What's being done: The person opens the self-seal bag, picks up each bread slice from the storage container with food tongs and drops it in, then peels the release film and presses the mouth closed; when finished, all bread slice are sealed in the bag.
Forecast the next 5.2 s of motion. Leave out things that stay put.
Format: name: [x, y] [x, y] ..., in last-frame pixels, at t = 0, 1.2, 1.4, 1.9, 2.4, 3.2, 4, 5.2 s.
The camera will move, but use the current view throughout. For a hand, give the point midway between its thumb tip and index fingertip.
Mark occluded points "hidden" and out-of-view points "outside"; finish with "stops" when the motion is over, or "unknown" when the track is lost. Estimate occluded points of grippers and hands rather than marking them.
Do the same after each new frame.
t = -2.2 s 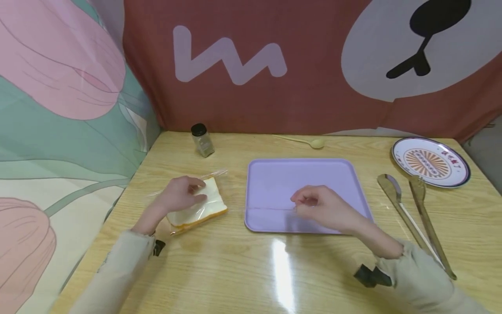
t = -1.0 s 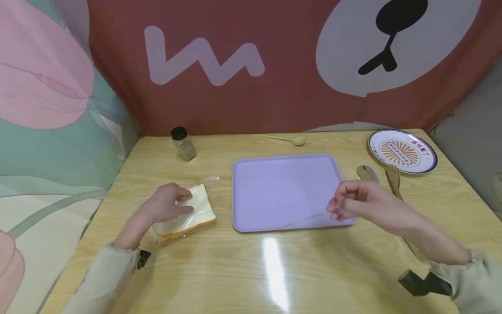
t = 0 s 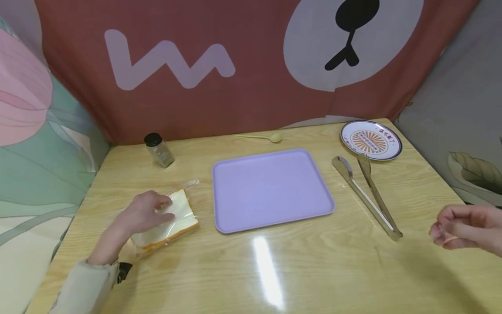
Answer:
clear self-seal bag with bread slice: [165, 222] [165, 222] [165, 222] [165, 222] [165, 222] [164, 218] [180, 212] [243, 194]
thin clear release film strip: [416, 235] [348, 239] [349, 240] [349, 241] [349, 241] [349, 241] [349, 241] hidden
left hand: [175, 214] [173, 214] [171, 215] [174, 209] [173, 186] [184, 187] [142, 180] [200, 168]
right hand: [438, 227] [352, 206] [349, 199] [305, 195] [221, 224] [190, 231] [212, 191] [266, 156]

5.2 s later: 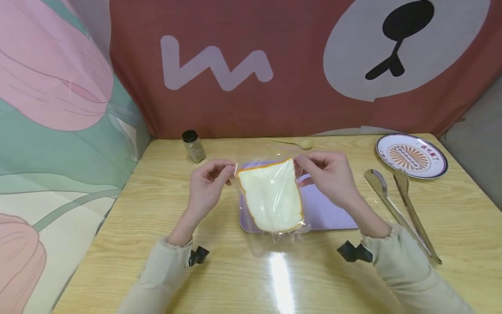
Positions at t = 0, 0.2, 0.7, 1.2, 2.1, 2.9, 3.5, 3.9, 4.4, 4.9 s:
left hand: [234, 166] [226, 162] [238, 167] [241, 162] [238, 163] [238, 168] [242, 168] [241, 167] [243, 162] [245, 160]
right hand: [298, 161] [302, 161] [303, 163] [305, 167] [314, 166] [316, 169] [316, 174] [313, 177] [314, 175] [313, 167]

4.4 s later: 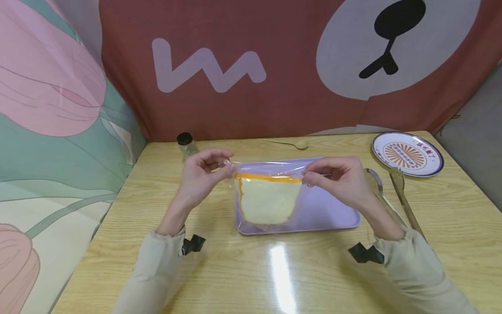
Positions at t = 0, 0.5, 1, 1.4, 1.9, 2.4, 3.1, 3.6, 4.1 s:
clear self-seal bag with bread slice: [267, 196] [271, 193] [269, 193] [269, 193] [268, 193] [274, 191] [270, 195] [244, 194] hidden
left hand: [236, 164] [238, 162] [235, 161] [233, 159] [239, 162] [248, 169] [237, 174] [216, 163] unknown
right hand: [307, 176] [306, 168] [306, 165] [307, 158] [297, 163] [290, 168] [290, 170] [271, 170] unknown

